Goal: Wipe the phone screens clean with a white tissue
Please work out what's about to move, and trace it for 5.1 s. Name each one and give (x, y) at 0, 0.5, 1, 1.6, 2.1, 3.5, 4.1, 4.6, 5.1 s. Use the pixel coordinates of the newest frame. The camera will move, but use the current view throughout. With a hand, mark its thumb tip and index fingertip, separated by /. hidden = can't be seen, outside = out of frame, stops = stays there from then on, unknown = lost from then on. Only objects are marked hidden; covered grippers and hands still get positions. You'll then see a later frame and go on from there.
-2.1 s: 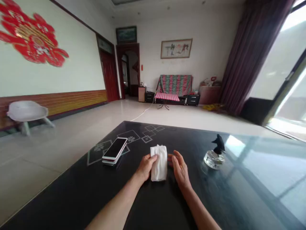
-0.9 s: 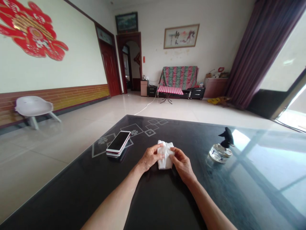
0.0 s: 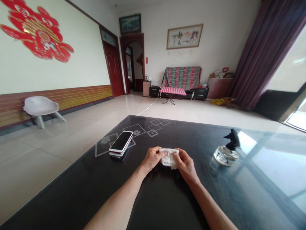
white tissue: (169, 157) (172, 153) (173, 151) (176, 151) (176, 152) (174, 156) (180, 152) (183, 150) (185, 142)
white smartphone with black screen: (121, 141) (121, 141) (121, 141) (121, 141) (126, 137) (123, 139) (136, 143) (159, 158) (163, 162)
left hand: (167, 152)/(167, 153) (168, 150)/(169, 149) (169, 155)/(170, 147) (170, 156)/(170, 148) (127, 141)/(123, 132) (124, 145)/(119, 137) (135, 151)/(131, 139) (159, 169)/(155, 153) (169, 182)/(162, 157)

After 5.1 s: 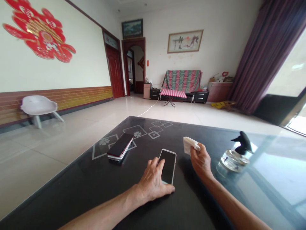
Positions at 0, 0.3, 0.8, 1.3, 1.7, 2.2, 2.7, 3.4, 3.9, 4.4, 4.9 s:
white tissue: (190, 145) (182, 148) (175, 150) (171, 155) (176, 169) (169, 153) (174, 164) (175, 153) (185, 154) (172, 163) (177, 151)
white smartphone with black screen: (167, 167) (168, 167) (173, 171) (175, 174) (173, 172) (171, 170) (171, 169) (172, 169) (176, 173) (173, 172) (174, 169)
left hand: (174, 190)/(165, 161) (176, 189)/(166, 161) (178, 195)/(172, 166) (177, 193)/(173, 179) (173, 187)/(174, 175) (170, 182)/(169, 180) (168, 182)/(167, 180) (171, 184)/(176, 178) (171, 184)/(174, 173) (173, 182)/(167, 165) (172, 181)/(167, 170)
right hand: (192, 147)/(193, 145) (185, 151)/(183, 147) (181, 153)/(176, 147) (178, 158)/(169, 154) (185, 173)/(173, 167) (176, 156)/(167, 152) (183, 167)/(171, 163) (181, 154)/(175, 151) (189, 153)/(190, 159) (176, 164)/(174, 168) (184, 154)/(178, 151)

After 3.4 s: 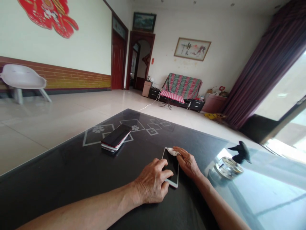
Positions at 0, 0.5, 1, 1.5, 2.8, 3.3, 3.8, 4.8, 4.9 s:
white tissue: (173, 152) (183, 155) (169, 162) (175, 151) (172, 152) (175, 150) (176, 149) (185, 151) (183, 155)
left hand: (167, 182)/(172, 177) (168, 183)/(171, 171) (168, 181)/(163, 163) (168, 179)/(164, 168) (168, 178)/(164, 167) (169, 180)/(164, 166) (174, 183)/(169, 159) (165, 174)/(162, 154) (165, 173)/(160, 158)
right hand: (179, 154)/(172, 150) (186, 154)/(186, 160) (173, 163)/(171, 167) (181, 155)/(175, 151) (177, 155)/(173, 156) (179, 153)/(174, 154) (181, 151)/(177, 155) (187, 153)/(184, 155) (186, 157)/(183, 156)

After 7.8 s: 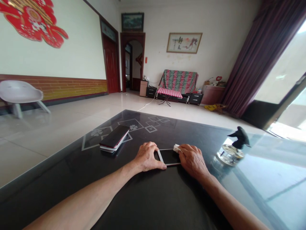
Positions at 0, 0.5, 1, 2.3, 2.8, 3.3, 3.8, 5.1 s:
white tissue: (177, 148) (163, 157) (182, 149) (167, 156) (181, 152) (171, 153) (172, 155) (181, 148)
right hand: (181, 151)/(176, 150) (170, 158)/(164, 160) (186, 152)/(182, 151) (172, 159)/(165, 158) (185, 154)/(183, 159) (175, 158)/(169, 156) (177, 158)/(172, 158) (185, 152)/(181, 150)

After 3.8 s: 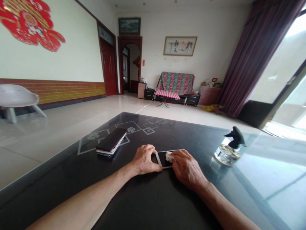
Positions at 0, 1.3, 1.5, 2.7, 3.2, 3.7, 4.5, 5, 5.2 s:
white tissue: (169, 157) (178, 150) (168, 152) (170, 153) (180, 150) (166, 156) (172, 157) (185, 156) (182, 158)
white smartphone with black screen: (169, 159) (171, 158) (167, 160) (167, 160) (172, 159) (175, 158) (171, 160) stops
right hand: (175, 160)/(169, 160) (183, 153)/(178, 152) (172, 157)/(167, 154) (175, 157)/(171, 158) (183, 153)/(181, 155) (169, 160)/(167, 162) (177, 159)/(172, 161) (188, 158)/(184, 158) (185, 162)/(180, 159)

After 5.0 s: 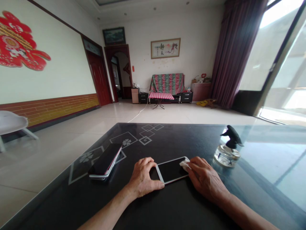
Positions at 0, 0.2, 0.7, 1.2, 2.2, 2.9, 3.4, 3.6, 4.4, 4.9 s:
white tissue: (185, 165) (182, 168) (166, 178) (179, 171) (168, 165) (179, 158) (165, 167) (165, 168) (176, 162) (168, 165)
right hand: (187, 167)/(184, 168) (185, 173)/(179, 169) (174, 185)/(165, 183) (185, 176)/(180, 177) (177, 174)/(167, 166) (187, 164)/(179, 157) (175, 175)/(164, 169) (175, 175)/(164, 169) (184, 170)/(175, 163) (177, 173)/(168, 167)

